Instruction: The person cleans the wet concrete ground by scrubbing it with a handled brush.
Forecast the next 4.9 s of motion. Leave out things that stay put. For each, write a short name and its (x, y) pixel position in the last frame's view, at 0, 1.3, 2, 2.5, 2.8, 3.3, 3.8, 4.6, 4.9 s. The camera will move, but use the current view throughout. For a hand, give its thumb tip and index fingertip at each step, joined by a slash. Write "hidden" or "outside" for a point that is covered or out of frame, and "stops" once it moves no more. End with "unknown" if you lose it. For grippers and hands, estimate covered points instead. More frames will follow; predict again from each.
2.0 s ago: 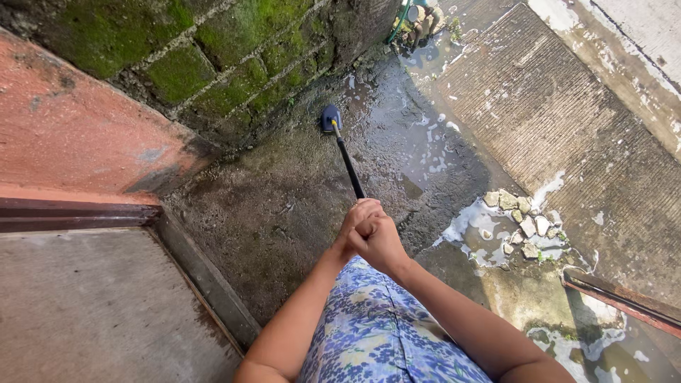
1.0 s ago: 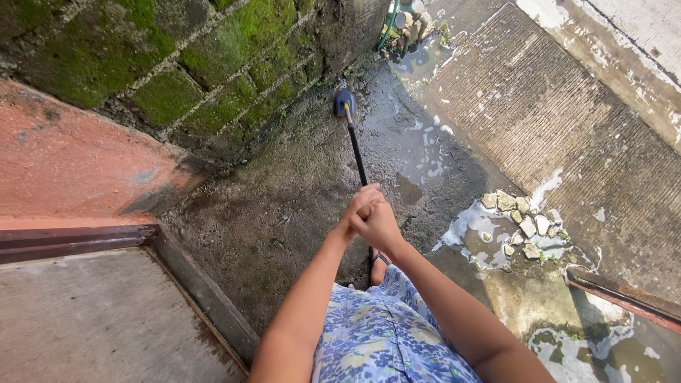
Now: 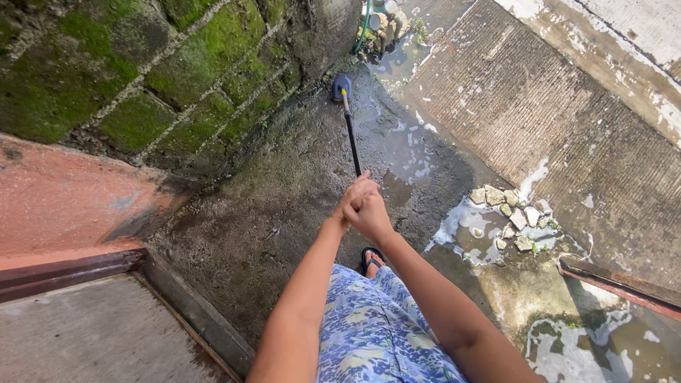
long-handled blue scrub brush: (350, 130) (372, 117) (369, 145) (370, 172) (377, 173) (364, 185) (380, 207) (393, 228) (400, 208)
left hand: (374, 198)/(379, 194) (382, 184)/(389, 181) (385, 212)/(384, 217) (385, 229)/(381, 233) (389, 238)/(391, 232) (379, 244)/(374, 246) (393, 276)/(394, 280) (400, 302)/(395, 304) (402, 283)/(403, 283)
right hand: (348, 205)/(356, 214) (366, 192)/(372, 199) (359, 220)/(369, 233) (359, 248)/(372, 259) (365, 252)/(377, 262) (357, 260)/(371, 269) (368, 293)/(377, 303) (374, 327)/(385, 339) (375, 302)/(384, 313)

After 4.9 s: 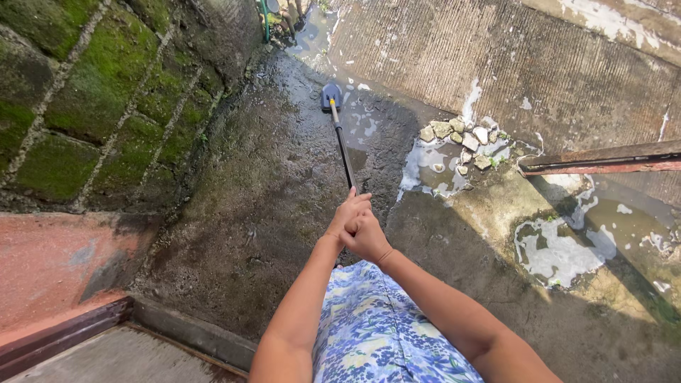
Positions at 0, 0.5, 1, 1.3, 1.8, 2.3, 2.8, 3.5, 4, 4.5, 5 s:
long-handled blue scrub brush: (340, 140) (353, 134) (344, 155) (378, 207) (416, 214) (437, 217) (434, 200) (429, 165) (424, 162) (405, 143) (391, 127)
left hand: (368, 211)/(369, 211) (385, 193)/(385, 196) (374, 220)/(371, 222) (418, 269)/(416, 272) (445, 277)/(445, 278) (469, 288)/(470, 280) (466, 268)/(469, 263) (450, 233)/(454, 230) (448, 236)/(451, 238) (433, 221)/(434, 222) (421, 195)/(420, 194)
right hand: (344, 231)/(355, 238) (365, 206)/(376, 213) (349, 247)/(363, 253) (403, 298)/(419, 308) (449, 315)/(466, 322) (463, 309)/(475, 316) (466, 295)/(481, 303) (444, 256)/(452, 265) (439, 263)/(453, 272) (423, 243)/(436, 250) (404, 207)/(417, 213)

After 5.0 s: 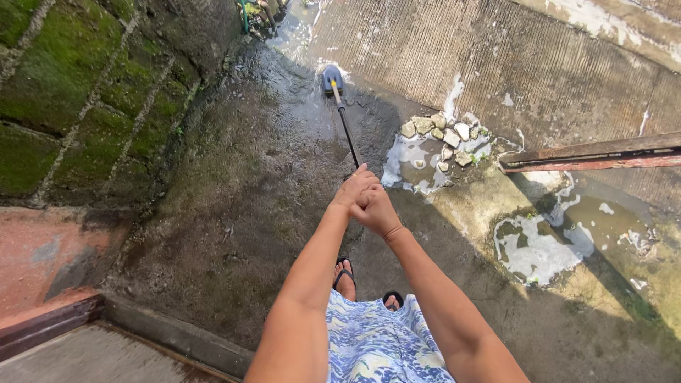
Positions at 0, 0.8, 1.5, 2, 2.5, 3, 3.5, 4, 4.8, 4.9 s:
long-handled blue scrub brush: (344, 120) (335, 137) (327, 110) (347, 127) (357, 124) (372, 127) (369, 126) (358, 135) (336, 83) (335, 80)
left hand: (377, 190)/(377, 189) (370, 213)/(367, 214) (365, 173)/(361, 174) (375, 199)/(377, 196) (389, 201)/(393, 198) (400, 214)/(404, 207) (393, 213)/(394, 211) (390, 225)/(390, 224) (363, 163)/(365, 161) (362, 164)/(362, 163)
right hand: (353, 203)/(366, 209) (354, 232)/(368, 237) (337, 191)/(347, 194) (354, 221)/(365, 226) (373, 217)/(387, 223) (384, 231)/(395, 238) (389, 226)/(396, 235) (389, 244)/(402, 247) (347, 171)/(359, 179) (350, 166)/(362, 175)

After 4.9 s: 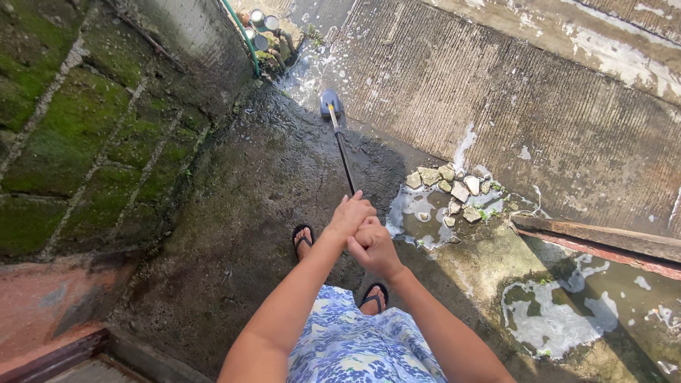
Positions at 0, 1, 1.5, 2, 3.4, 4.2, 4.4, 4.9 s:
long-handled blue scrub brush: (340, 146) (316, 98) (315, 72) (317, 70) (347, 86) (383, 99) (383, 108) (385, 112)
left hand: (367, 224)/(368, 223) (343, 198)/(342, 197) (340, 164)/(341, 153) (348, 160)/(337, 154) (357, 169)/(354, 167) (384, 182)/(384, 178) (385, 189)/(385, 186) (392, 198)/(396, 195)
right hand: (350, 244)/(362, 254) (312, 201)/(323, 212) (314, 162)/(324, 172) (306, 152)/(317, 167) (330, 167)/(336, 177) (359, 181)/(367, 190) (359, 187)/(366, 196) (371, 197)/(380, 207)

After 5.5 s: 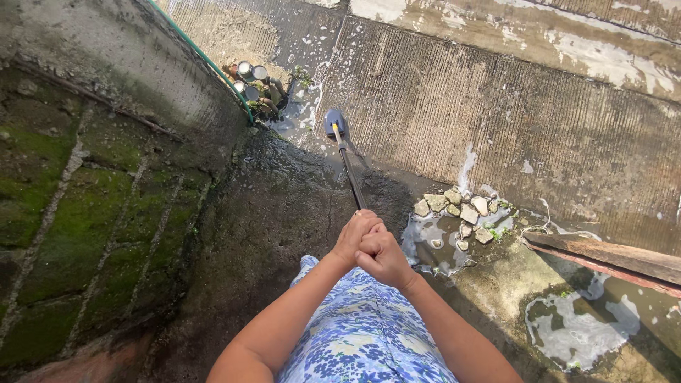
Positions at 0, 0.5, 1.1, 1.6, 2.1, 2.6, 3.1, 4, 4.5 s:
long-handled blue scrub brush: (347, 163) (321, 134) (296, 85) (296, 61) (290, 48) (283, 48) (273, 47) (273, 51) (279, 119)
left hand: (379, 235)/(374, 235) (370, 218)/(368, 216) (330, 169)/(325, 171) (321, 146)/(321, 148) (322, 126)/(327, 119) (319, 134)/(318, 134) (307, 126)/(303, 130) (310, 127)/(304, 128) (310, 212)/(309, 209)
right hand: (361, 257)/(370, 262) (348, 232)/(358, 237) (297, 175)/(304, 180) (285, 146)/(293, 152) (284, 127)/(293, 132) (279, 134)/(286, 137) (266, 139)/(274, 143) (273, 135)/(282, 139) (270, 232)/(284, 234)

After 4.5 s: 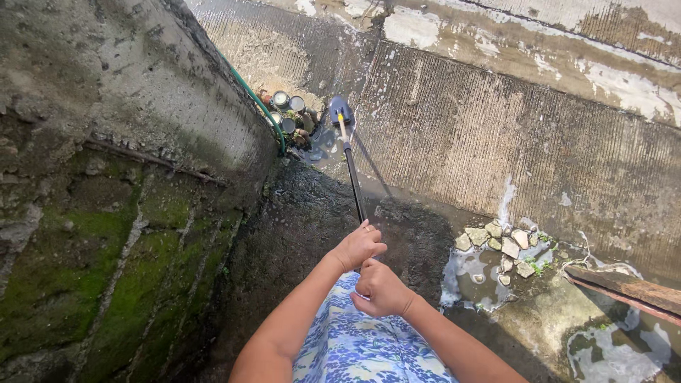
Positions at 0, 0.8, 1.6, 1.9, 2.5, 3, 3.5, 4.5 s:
long-handled blue scrub brush: (350, 161) (356, 188) (363, 178) (363, 159) (348, 105) (339, 71) (332, 57) (350, 13)
left hand: (375, 255)/(375, 252) (384, 277)/(384, 274) (387, 259)/(385, 256) (391, 243)/(388, 238) (376, 188)/(368, 179) (366, 125)/(360, 124) (364, 118)/(356, 122) (370, 85)/(369, 69)
right hand: (355, 291)/(372, 294) (371, 321)/(386, 328) (360, 297)/(376, 304) (369, 280)/(392, 293) (346, 202)/(361, 210) (334, 134)/(351, 144) (327, 122)/(332, 130) (352, 79)/(359, 89)

